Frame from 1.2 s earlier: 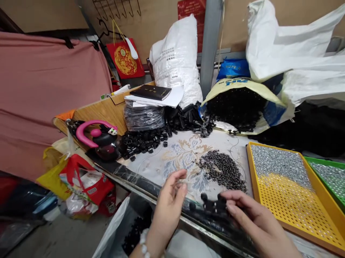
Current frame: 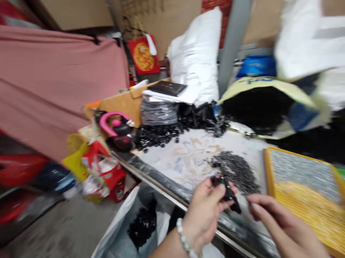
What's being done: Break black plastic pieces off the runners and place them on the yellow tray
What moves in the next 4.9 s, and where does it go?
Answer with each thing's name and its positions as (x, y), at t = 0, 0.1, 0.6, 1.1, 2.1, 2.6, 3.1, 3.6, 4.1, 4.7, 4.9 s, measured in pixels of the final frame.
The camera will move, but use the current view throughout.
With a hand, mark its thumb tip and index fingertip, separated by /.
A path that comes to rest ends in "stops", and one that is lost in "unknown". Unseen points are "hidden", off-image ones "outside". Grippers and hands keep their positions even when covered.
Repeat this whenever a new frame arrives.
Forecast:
black plastic runner with round knobs: (226, 191) (234, 194) (240, 196) (215, 191) (203, 184) (225, 191) (249, 199) (237, 199) (239, 203) (239, 204) (242, 205)
left hand: (229, 183)/(230, 182) (232, 187)/(233, 184) (243, 197)/(240, 191) (215, 187)/(213, 184) (206, 179)/(204, 178) unknown
right hand: (258, 210)/(253, 202) (257, 210)/(251, 204) (254, 210)/(254, 218) (233, 203)/(230, 204) (235, 199)/(235, 197) (237, 203)/(248, 211) (292, 245)/(286, 241) (258, 198)/(256, 207) (251, 191)/(253, 201) (246, 201)/(246, 207) (250, 200)/(247, 205)

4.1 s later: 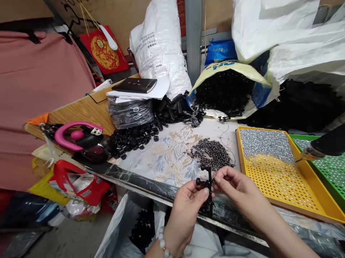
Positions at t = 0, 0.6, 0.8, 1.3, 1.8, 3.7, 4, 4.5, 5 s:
black plastic runner with round knobs: (208, 189) (206, 190) (208, 191) (152, 145) (160, 146) hidden (190, 171) (196, 186) (210, 191)
left hand: (210, 189)/(212, 184) (209, 194)/(212, 186) (209, 192)/(214, 186) (153, 143)/(156, 144) (158, 141)/(160, 140) unknown
right hand: (214, 176)/(218, 184) (212, 185)/(213, 191) (215, 184)/(214, 189) (214, 185)/(212, 182) (208, 174)/(205, 179) (263, 103)/(264, 103) unknown

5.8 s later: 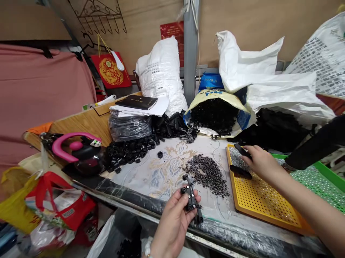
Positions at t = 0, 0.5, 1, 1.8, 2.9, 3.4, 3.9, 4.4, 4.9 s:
black plastic runner with round knobs: (191, 198) (193, 209) (210, 200) (211, 203) (217, 206) (216, 206) (215, 207) stops
oblong black plastic shell: hidden hidden hidden (163, 182) (197, 208) (202, 199) (204, 205) stops
left hand: (187, 194)/(188, 189) (188, 198)/(189, 185) (177, 166)/(175, 161) (162, 191)/(163, 196) (193, 198)/(191, 183) (205, 205)/(200, 184) (210, 212)/(206, 193) (209, 213)/(205, 193) (210, 213)/(207, 198)
right hand: (241, 156)/(241, 150) (195, 204)/(197, 218) (213, 198)/(205, 197) (214, 200)/(203, 197) (215, 213)/(213, 207) (212, 210)/(212, 205) (211, 209)/(214, 209) stops

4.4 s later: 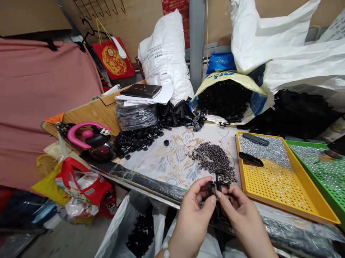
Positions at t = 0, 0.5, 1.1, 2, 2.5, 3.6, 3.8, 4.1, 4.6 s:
black plastic runner with round knobs: (219, 192) (220, 193) (216, 191) (204, 186) (193, 178) (202, 184) (201, 186) (211, 203) (207, 193)
flat oblong black plastic piece: (251, 159) (251, 159) (251, 159) (251, 159) (251, 159) (219, 179) (217, 194) (207, 197) (202, 194)
oblong black plastic shell: (210, 189) (210, 191) (209, 189) (198, 180) (192, 184) (201, 190) (200, 192) hidden hidden
left hand: (215, 196)/(211, 178) (217, 196)/(214, 183) (215, 194)/(212, 180) (202, 173)/(200, 168) (193, 170)/(191, 167) (200, 179)/(205, 173) (189, 171)/(206, 171) (212, 200)/(212, 181) (213, 193)/(210, 177)
right hand: (216, 193)/(219, 193) (216, 194)/(218, 194) (214, 193)/(217, 194) (208, 192)/(204, 183) (205, 199)/(196, 189) (235, 185)/(225, 172) (224, 186)/(211, 183) (208, 179)/(202, 184) (218, 176)/(208, 176)

